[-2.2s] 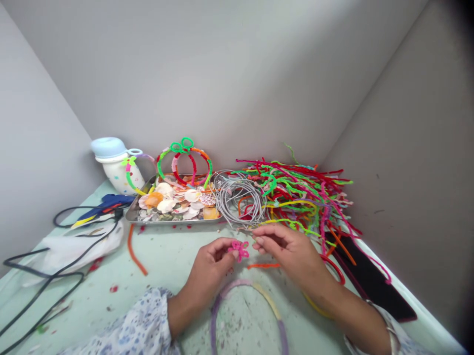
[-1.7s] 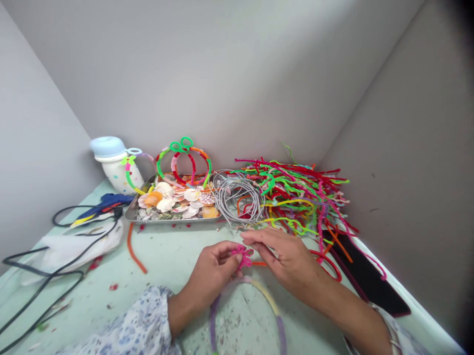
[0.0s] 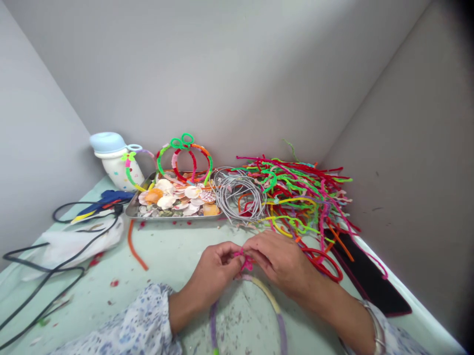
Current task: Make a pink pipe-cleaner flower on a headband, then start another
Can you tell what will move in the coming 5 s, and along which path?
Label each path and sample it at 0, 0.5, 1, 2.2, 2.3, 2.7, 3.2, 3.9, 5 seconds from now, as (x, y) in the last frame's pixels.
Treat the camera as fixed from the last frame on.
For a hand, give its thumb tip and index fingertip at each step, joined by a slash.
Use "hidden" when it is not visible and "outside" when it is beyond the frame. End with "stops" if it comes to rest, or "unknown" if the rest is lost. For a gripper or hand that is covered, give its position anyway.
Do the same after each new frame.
pink pipe-cleaner flower: (244, 259) (244, 259) (245, 259) (245, 259) (245, 260) (246, 262) (249, 268) (248, 264) (246, 262)
left hand: (250, 258)/(251, 260) (251, 257)/(251, 260) (248, 258)/(252, 260) (247, 259)/(249, 258) (246, 259)/(251, 259) (247, 262)/(253, 262) (248, 266)/(258, 269) (251, 259)/(255, 263) (249, 253)/(251, 256)
right hand: (250, 250)/(244, 253) (251, 251)/(245, 252) (252, 252)/(248, 253) (261, 257)/(255, 262) (262, 258)/(257, 263) (265, 260)/(259, 262) (267, 263)/(262, 262) (257, 252)/(255, 258) (256, 252)/(248, 253)

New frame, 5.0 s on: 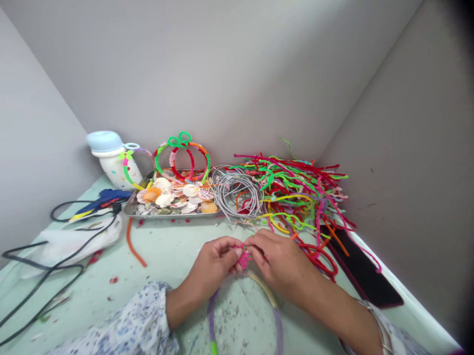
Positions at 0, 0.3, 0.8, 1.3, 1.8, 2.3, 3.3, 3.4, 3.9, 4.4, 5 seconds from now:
left hand: (246, 249)/(248, 252) (247, 249)/(248, 253) (249, 250)/(248, 256) (251, 252)/(250, 257) (253, 254)/(252, 259) (251, 251)/(250, 259) (252, 253)/(250, 260) (252, 252)/(250, 260) (251, 256)/(249, 262) (247, 253)/(246, 260) (246, 249)/(244, 257)
right hand: (253, 248)/(245, 249) (256, 256)/(247, 258) (251, 247)/(248, 252) (247, 248)/(251, 255) (249, 251)/(251, 257) (248, 247)/(250, 252) (250, 250)/(251, 255) (249, 250)/(249, 256) (254, 256)/(251, 258) (251, 252)/(247, 252) (244, 248)/(242, 252)

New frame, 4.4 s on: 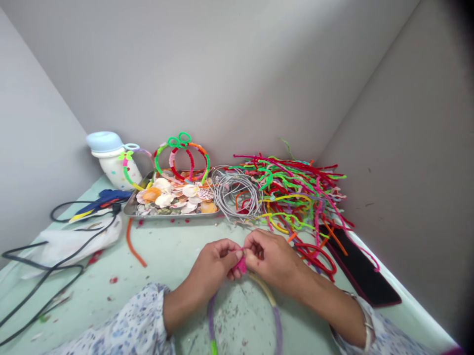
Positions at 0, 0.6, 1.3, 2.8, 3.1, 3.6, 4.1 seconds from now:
pink pipe-cleaner flower: (241, 263) (241, 260) (240, 251) (238, 247) (230, 238) (234, 240) (235, 246)
left hand: (246, 253)/(245, 260) (245, 249)/(243, 257) (244, 250)/(245, 254) (241, 247)/(242, 249) (236, 239)/(233, 236) (237, 241)/(236, 245) (237, 243)/(236, 249)
right hand: (251, 252)/(247, 252) (243, 248)/(241, 252) (245, 243)/(243, 247) (251, 225)/(246, 235) (266, 230)/(263, 236) (258, 238)/(258, 243) (268, 237)/(262, 242)

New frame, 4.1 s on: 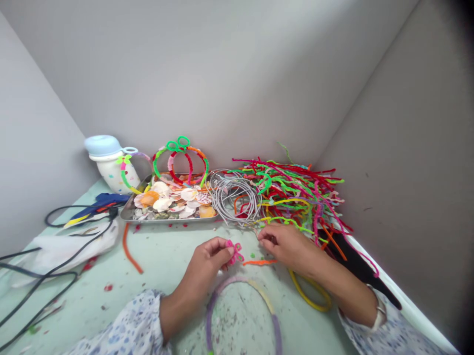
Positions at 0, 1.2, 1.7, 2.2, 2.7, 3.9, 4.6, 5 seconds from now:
pink pipe-cleaner flower: (234, 251) (234, 255) (237, 258) (234, 258) (236, 261) stops
left hand: (236, 249)/(235, 254) (240, 256)/(242, 253) (241, 255)/(242, 255) (239, 257)/(242, 258) (242, 258)/(242, 261) (241, 257)/(243, 261) (236, 260)/(239, 263) (236, 260)/(242, 264)
right hand: (267, 242)/(261, 248) (244, 250)/(239, 248) (245, 252)/(234, 249) (244, 257)/(237, 255) (243, 255)/(240, 253) (243, 259)/(241, 256) stops

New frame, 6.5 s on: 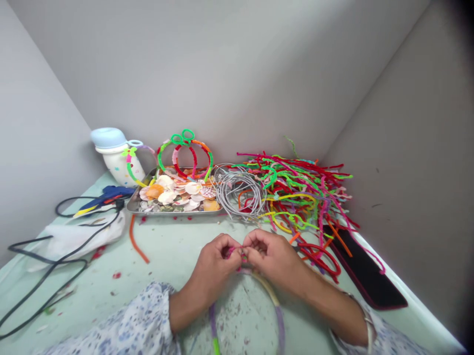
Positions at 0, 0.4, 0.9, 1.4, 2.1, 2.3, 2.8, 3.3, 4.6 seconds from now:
left hand: (241, 252)/(241, 255) (248, 250)/(248, 253) (247, 252)/(245, 256) (246, 252)/(245, 255) (243, 251)/(241, 254) (244, 244)/(246, 245) (245, 247)/(247, 246) (248, 249)/(248, 250) (245, 252)/(247, 250)
right hand: (247, 251)/(244, 252) (250, 250)/(248, 247) (253, 252)/(245, 251) (252, 252)/(245, 252) (249, 252)/(245, 251) (251, 237)/(249, 239) (248, 248)/(247, 251) stops

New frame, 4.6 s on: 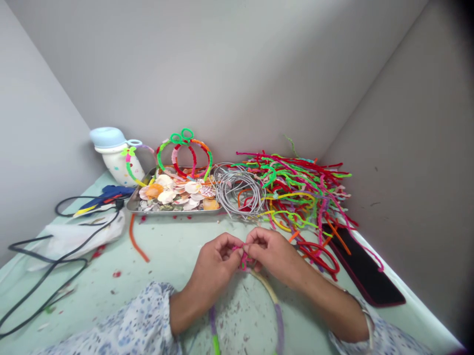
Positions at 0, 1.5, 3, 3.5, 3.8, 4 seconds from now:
pink pipe-cleaner flower: (243, 253) (239, 239) (242, 243) (241, 243) (243, 247) (243, 248)
left hand: (245, 250)/(246, 249) (242, 238)/(244, 240) (249, 243)/(247, 247) (248, 244)/(246, 247) (250, 247)/(248, 253) (252, 250)/(251, 256)
right hand: (246, 248)/(248, 249) (247, 232)/(246, 238) (274, 248)/(273, 255) (270, 246)/(268, 251) (258, 244)/(253, 248) (255, 247)/(251, 250)

